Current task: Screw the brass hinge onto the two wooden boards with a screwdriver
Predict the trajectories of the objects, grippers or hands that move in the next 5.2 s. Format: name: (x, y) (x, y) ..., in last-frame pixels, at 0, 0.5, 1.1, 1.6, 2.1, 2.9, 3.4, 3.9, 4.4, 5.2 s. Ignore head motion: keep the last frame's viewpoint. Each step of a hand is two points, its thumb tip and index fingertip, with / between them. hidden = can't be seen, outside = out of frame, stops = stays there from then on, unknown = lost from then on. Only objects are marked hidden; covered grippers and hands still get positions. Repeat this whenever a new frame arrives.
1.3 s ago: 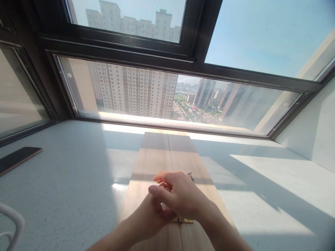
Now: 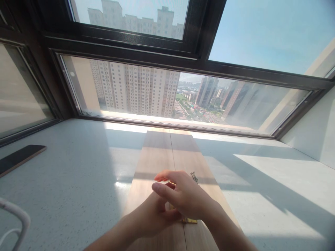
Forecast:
black-handled screwdriver: hidden (180, 199) (179, 204) (183, 200) (181, 199) (186, 198) (186, 202) (183, 197) stops
left hand: (183, 212)/(190, 198) (190, 212)/(184, 210) (191, 212)/(187, 209) (168, 190)/(171, 189) (185, 212)/(187, 210) (187, 204)/(197, 204) (192, 210)/(198, 215) (191, 208)/(186, 208) (187, 205)/(191, 211) (188, 216)/(189, 217)
right hand: (156, 185)/(154, 184) (175, 167)/(183, 179) (176, 190)/(196, 207) (182, 197)/(194, 203) (182, 205)/(185, 209) (184, 197)/(198, 209) (189, 204)/(197, 213) (176, 190)/(195, 206) (181, 194)/(193, 203) (176, 190)/(190, 207)

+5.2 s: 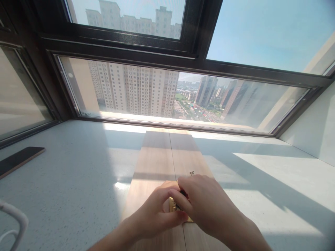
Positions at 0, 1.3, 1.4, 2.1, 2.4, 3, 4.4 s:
left hand: (187, 215)/(188, 216) (185, 205)/(185, 215) (188, 210)/(189, 220) (188, 207)/(186, 214) (187, 204)/(185, 212) (184, 211)/(185, 207) (187, 207)/(178, 217)
right hand: (174, 189)/(188, 206) (179, 189)/(195, 209) (179, 190)/(196, 212) (179, 192)/(194, 209) (183, 197)/(190, 207) (178, 191)/(191, 207) (176, 196)/(191, 206)

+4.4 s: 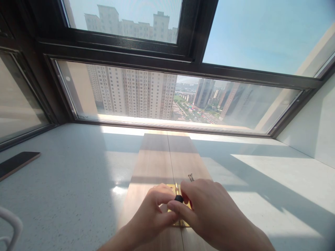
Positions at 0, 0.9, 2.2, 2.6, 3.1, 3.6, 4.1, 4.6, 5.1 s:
left hand: (185, 212)/(176, 222) (179, 208)/(182, 214) (189, 214)/(188, 213) (183, 209)/(179, 214) (181, 208)/(172, 212) (186, 214)/(185, 215) (184, 216)/(185, 211) (184, 216)/(186, 219) (183, 215)/(188, 219)
right hand: (174, 201)/(189, 210) (177, 194)/(189, 207) (183, 209)/(185, 212) (176, 199)/(187, 208) (170, 196)/(189, 212) (180, 207)/(179, 210) (177, 200)/(182, 211) (173, 198)/(184, 211) (180, 206)/(181, 210)

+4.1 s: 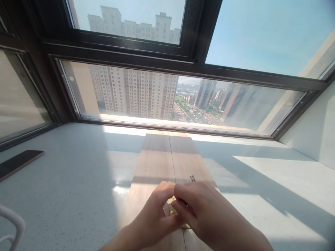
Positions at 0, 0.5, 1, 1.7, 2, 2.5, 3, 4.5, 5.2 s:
black-handled screwdriver: (183, 203) (184, 203) (181, 202) (182, 202) (176, 206) (175, 202) (177, 201) (179, 199) (177, 201)
left hand: (186, 217)/(188, 212) (186, 218)/(189, 221) (186, 216)/(190, 220) (187, 218)/(195, 223) (182, 217)/(180, 210) (181, 215)/(181, 207) (180, 212)/(185, 210) (182, 211)/(185, 213) (179, 211)/(181, 205)
right hand: (179, 201)/(184, 212) (176, 199)/(187, 212) (182, 207)/(183, 211) (185, 208)/(186, 213) (174, 212)/(170, 211) (177, 213)/(175, 210) (179, 206)/(180, 207) (180, 201)/(180, 211) (181, 207)/(177, 206)

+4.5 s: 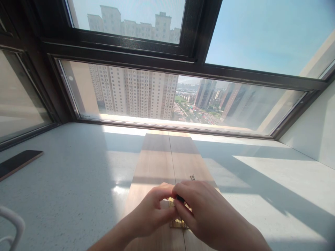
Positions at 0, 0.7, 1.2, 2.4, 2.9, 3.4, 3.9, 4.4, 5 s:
black-handled screwdriver: (179, 199) (177, 201) (179, 202) (182, 202) (180, 205) (185, 203) (187, 202) (186, 203) (199, 181)
small metal screw: hidden hidden hidden (175, 217) (174, 217) (174, 218) (176, 215) (175, 216) (172, 205)
left hand: (182, 211)/(185, 213) (179, 211)/(181, 206) (183, 214)/(183, 208) (183, 232)/(186, 215) (176, 218)/(179, 224) (181, 227)/(179, 219) (180, 224)/(177, 224) (183, 227)/(175, 223) (169, 203)/(174, 207)
right hand: (180, 202)/(180, 211) (181, 208)/(177, 207) (179, 208)/(173, 206) (183, 205)/(185, 210) (186, 210)/(182, 214) (191, 205)/(191, 211) (193, 207)/(192, 209) (192, 208)/(191, 210) (202, 181)/(203, 182)

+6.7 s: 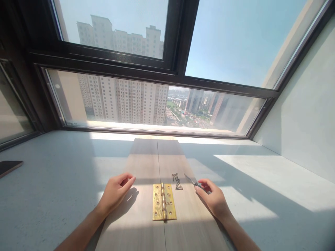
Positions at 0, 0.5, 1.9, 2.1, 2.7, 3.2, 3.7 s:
small metal screw: (173, 177) (173, 177) hidden hidden hidden (160, 168) (149, 179)
left hand: (134, 180)/(131, 188) (166, 173)/(163, 170) (180, 178)/(176, 175) (179, 172)/(175, 171) (172, 177)/(171, 175) (160, 165)/(162, 165) (149, 175)/(147, 178)

